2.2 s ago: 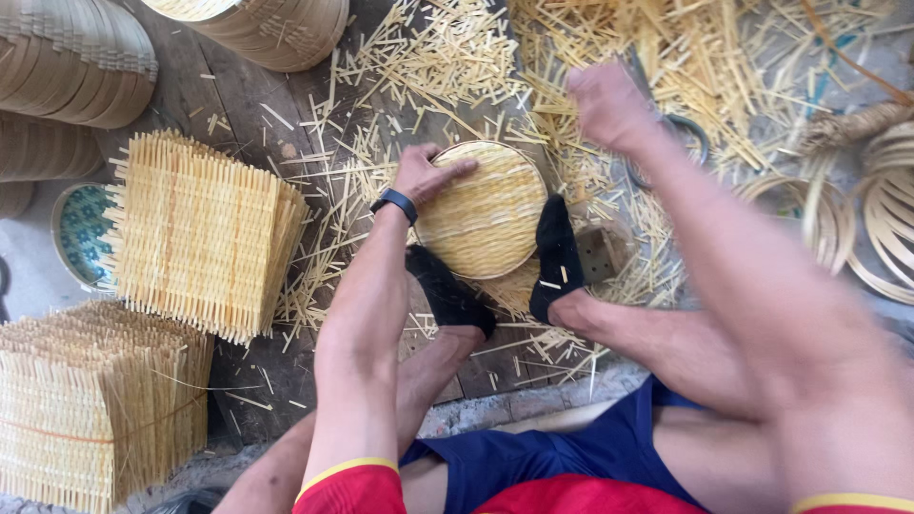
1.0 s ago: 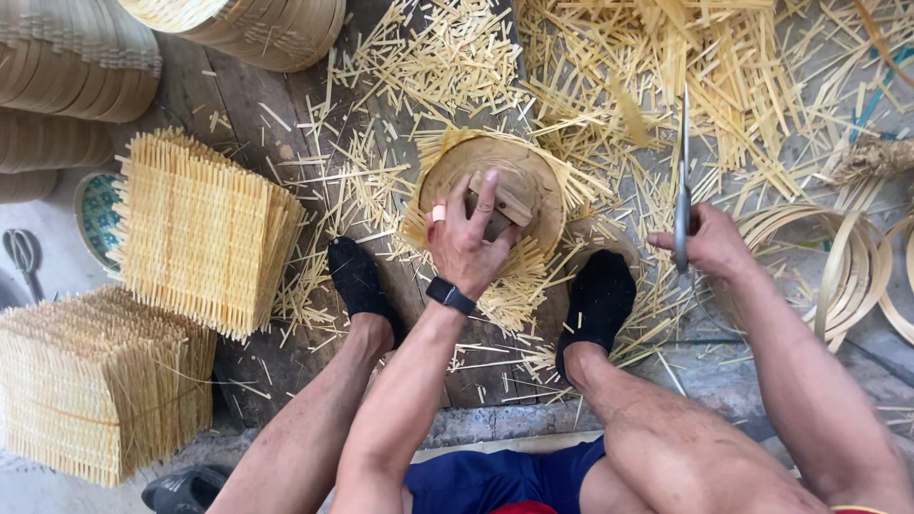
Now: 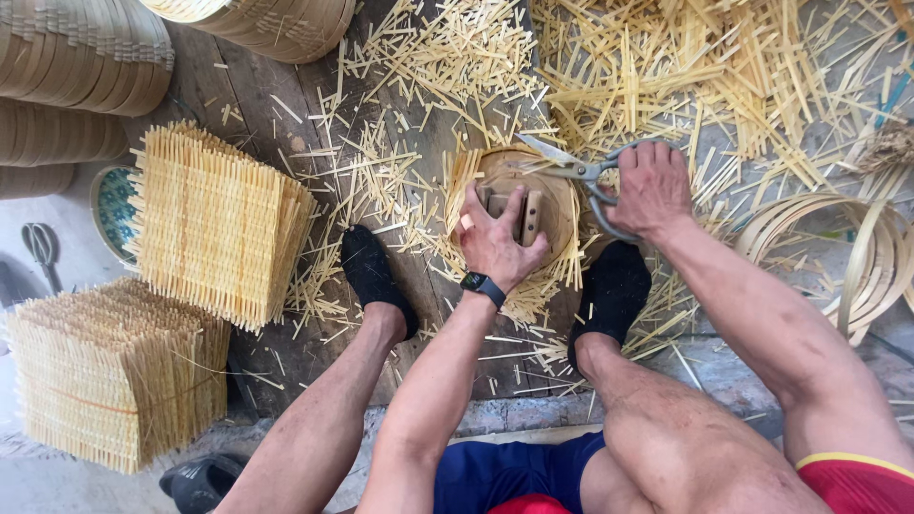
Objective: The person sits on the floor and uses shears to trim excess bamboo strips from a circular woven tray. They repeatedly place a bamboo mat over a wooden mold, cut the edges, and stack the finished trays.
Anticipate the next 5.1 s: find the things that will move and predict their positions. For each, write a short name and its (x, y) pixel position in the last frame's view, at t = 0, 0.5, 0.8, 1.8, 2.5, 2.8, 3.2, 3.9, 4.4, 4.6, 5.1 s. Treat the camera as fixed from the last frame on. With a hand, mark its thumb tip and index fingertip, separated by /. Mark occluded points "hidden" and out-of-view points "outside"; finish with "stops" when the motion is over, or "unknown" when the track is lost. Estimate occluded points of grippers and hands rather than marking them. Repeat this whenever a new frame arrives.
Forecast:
large metal shears: (590, 173) (599, 173) (597, 174) (601, 176) (614, 179) (595, 174) (590, 171) (614, 163) (616, 162) (618, 164) (612, 158)
round wooden mold: (517, 211) (514, 222) (518, 220) (521, 231) (515, 224) (525, 223) (527, 229) (517, 215) (524, 216) stops
left hand: (542, 236)/(520, 185) (535, 259)/(529, 185) (555, 238)/(504, 178) (532, 278)/(559, 214) (551, 231)/(513, 195) (559, 245)/(533, 201) (552, 266)/(551, 215) (556, 242)/(513, 177) (532, 260)/(548, 195) (528, 260)/(558, 202) (510, 268)/(558, 222)
right hand: (612, 188)/(644, 171) (627, 179)/(646, 173) (613, 196)/(645, 164) (621, 169)/(645, 172) (631, 177)/(654, 171) (632, 185)/(645, 166) (613, 184)/(631, 167) (635, 171)/(658, 166) (634, 172)/(653, 156) (624, 171)/(645, 160) (624, 178)/(640, 169)

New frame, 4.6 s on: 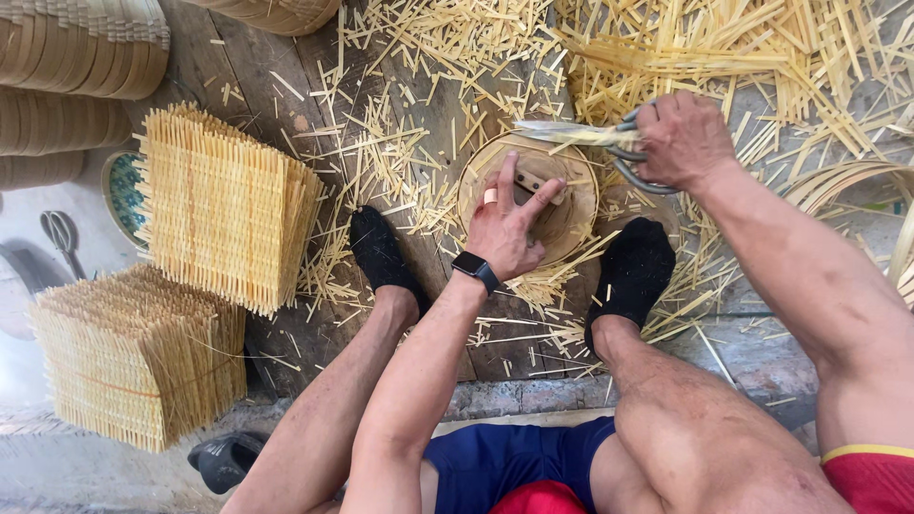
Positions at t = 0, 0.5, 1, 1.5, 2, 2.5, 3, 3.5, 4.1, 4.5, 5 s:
large metal shears: (620, 137) (611, 133) (677, 54) stops
round wooden mold: (528, 198) (527, 197) (535, 201) (548, 203) (543, 207) (535, 183) (520, 174) (551, 173) (721, 136) (719, 137) (719, 128)
round woven bamboo tray: (528, 198) (527, 198) (532, 204) (543, 207) (542, 208) (534, 183) (518, 170) (537, 139) (479, 169) (506, 111) outside
left hand: (532, 240)/(562, 178) (513, 249)/(563, 199) (521, 140)/(510, 132) (546, 138)/(537, 128) (485, 196)/(477, 193) (497, 229)/(502, 227) (473, 210)/(469, 194) (482, 170)/(493, 159) (476, 156)/(459, 148) (496, 201)/(507, 177) outside
right hand: (639, 138)/(662, 125) (638, 146)/(656, 136) (623, 176)/(645, 150) (594, 179)/(606, 173) (602, 199)/(606, 192) (590, 209)/(588, 210) (578, 196)/(602, 169) (552, 204)/(581, 143) (686, 156)/(790, 83) (683, 149)/(786, 84) (685, 144)/(788, 78)

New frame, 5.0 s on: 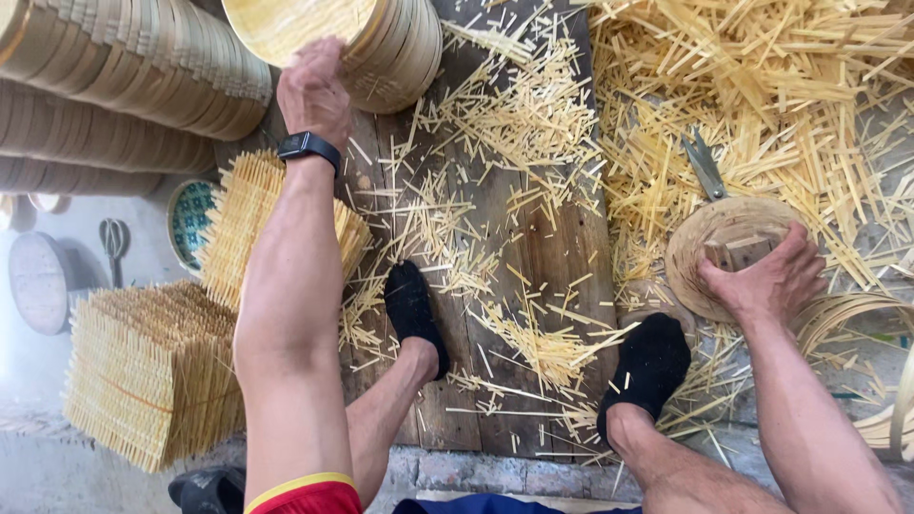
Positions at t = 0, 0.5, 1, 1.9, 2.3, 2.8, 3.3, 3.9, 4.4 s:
round wooden mold: (738, 257) (740, 251) (740, 259) (535, 258) (535, 259) (535, 259) hidden hidden hidden
woven bamboo mat with darker stripe: (257, 228) (257, 228) (257, 228) (257, 228) (273, 224) (256, 175) (553, 256) (544, 244) (564, 250)
pale square woven bamboo mat: hidden hidden hidden hidden hidden (339, 210) (360, 206) stops
left hand: (322, 52)/(343, 37) (324, 50)/(344, 37) (335, 70)/(338, 28) (360, 244)/(323, 209) (306, 250)/(312, 249) (224, 234)/(213, 222) (544, 344)/(561, 323) (476, 265)/(468, 253) (459, 237)/(424, 216)
right hand: (702, 262)/(796, 227) (706, 261)/(796, 222) (708, 264)/(800, 222) (630, 268)/(609, 278) (627, 278)/(615, 287) (665, 262)/(641, 267) (621, 261)/(619, 249) (608, 259)/(620, 243) (878, 358)/outside

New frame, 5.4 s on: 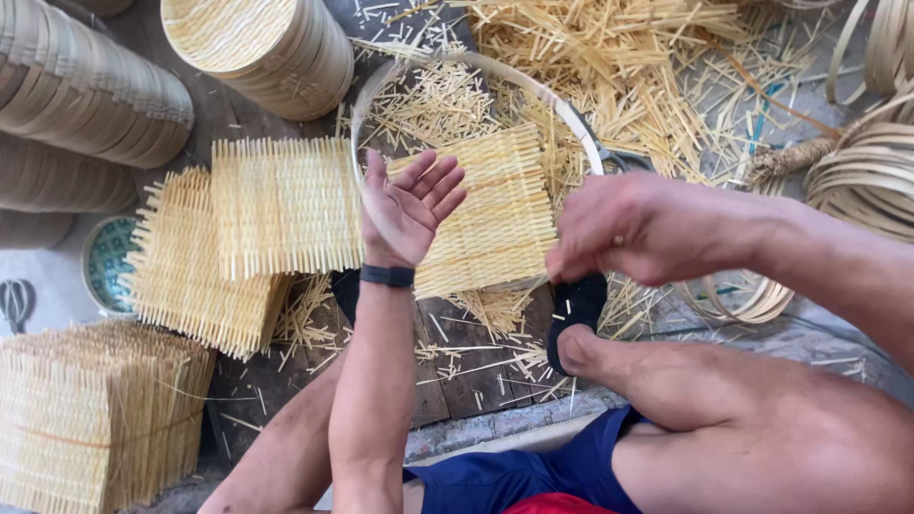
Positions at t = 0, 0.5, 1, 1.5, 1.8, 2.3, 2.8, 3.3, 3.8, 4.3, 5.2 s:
thin bamboo hoop: (478, 164) (510, 205) (538, 243) (555, 272) (498, 205) (483, 195) (479, 198) (460, 190) (467, 197) (466, 200) (467, 214)
left hand: (367, 155)/(423, 155) (407, 170)/(434, 171) (455, 169)/(454, 206) (438, 137)/(466, 203) (391, 157)/(421, 171) (377, 158)/(384, 192) (382, 171)/(391, 200) (390, 194)/(387, 189) (408, 212)/(398, 207) (408, 217)/(399, 213) (411, 228)/(405, 222)
right hand: (573, 283)/(550, 283) (561, 141)/(557, 115) (495, 177)/(494, 166) (479, 200)/(480, 190) (501, 121)/(507, 106) (561, 100)/(549, 136) (553, 109)/(551, 151) (521, 172)/(528, 162) (526, 187)/(529, 178) (528, 191)/(530, 181) (514, 204)/(524, 187)

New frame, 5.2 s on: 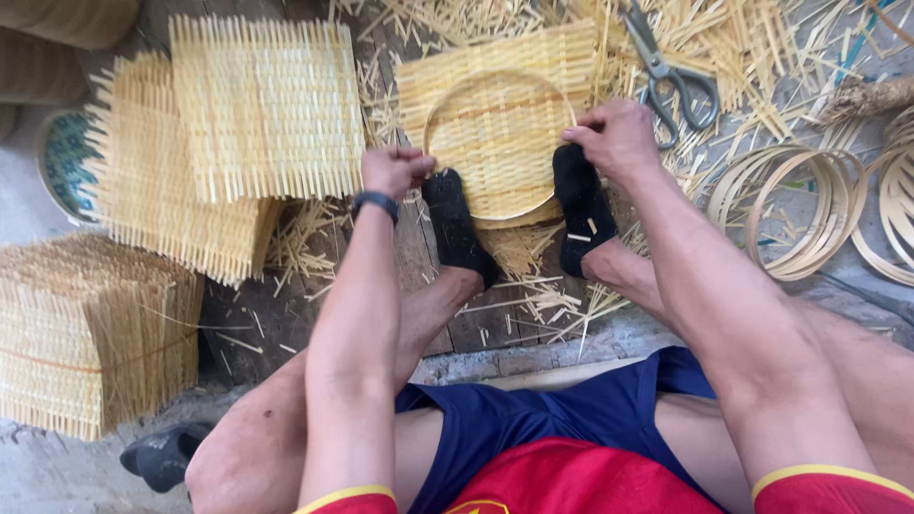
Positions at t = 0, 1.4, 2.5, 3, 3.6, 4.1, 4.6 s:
large metal shears: (661, 71) (661, 71) (661, 71) (661, 71) (661, 71) (637, 94) (635, 147)
round wooden mold: hidden hidden hidden hidden hidden (475, 157) (496, 156)
woven bamboo mat with darker stripe: (497, 123) (530, 98) (502, 124) (504, 133) (566, 116) (478, 157) (499, 149)
thin bamboo hoop: (500, 144) (520, 128) (500, 135) (501, 144) (554, 120) (475, 159) (496, 156)
left hand: (432, 155)/(424, 147) (501, 51)/(496, 36) (489, 45)/(483, 73) (481, 50)/(465, 80) (521, 136)/(508, 110) (475, 194)/(429, 160) (524, 180)/(484, 105)
right hand: (560, 137)/(574, 115) (497, 176)/(479, 130) (521, 48)/(539, 82) (540, 53)/(556, 100) (802, 74)/(818, 84) (636, 150)/(665, 122) (624, 177)/(649, 173)

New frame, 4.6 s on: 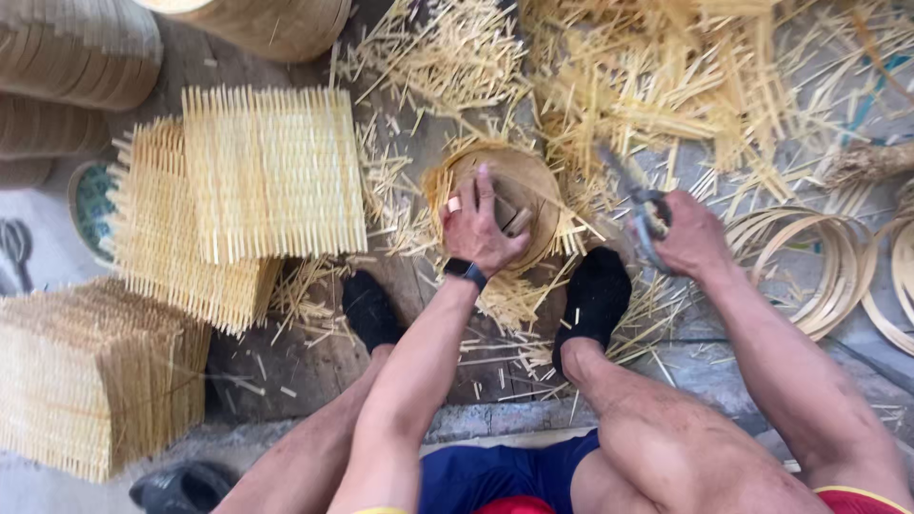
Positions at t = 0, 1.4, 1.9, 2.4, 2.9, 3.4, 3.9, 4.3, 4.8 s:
large metal shears: (641, 200) (596, 164) (600, 166) (595, 165) (580, 169) (575, 170) (583, 172) (579, 171) (591, 174)
round wooden mold: (496, 208) (505, 208) (510, 210) (512, 215) (511, 216) (513, 218) (509, 224) stops
woven bamboo mat with darker stripe: (493, 210) (502, 208) (508, 211) (509, 215) (509, 216) (512, 218) (509, 224) stops
thin bamboo hoop: (496, 208) (505, 208) (510, 210) (512, 215) (511, 216) (513, 218) (509, 224) stops
left hand: (525, 230)/(483, 161) (521, 254)/(514, 170) (502, 244)/(494, 178) (489, 245)/(511, 183) (535, 243)/(470, 182) (516, 262)/(503, 175) (517, 270)/(515, 178) (521, 261)/(493, 180) (495, 266)/(526, 190)
right hand: (631, 226)/(661, 220) (631, 164)/(649, 169) (630, 170)/(649, 166) (609, 179)/(641, 157) (604, 189)/(634, 166) (603, 184)/(637, 189) (621, 163)/(635, 165) (617, 167)/(624, 156) (618, 170)/(636, 164)

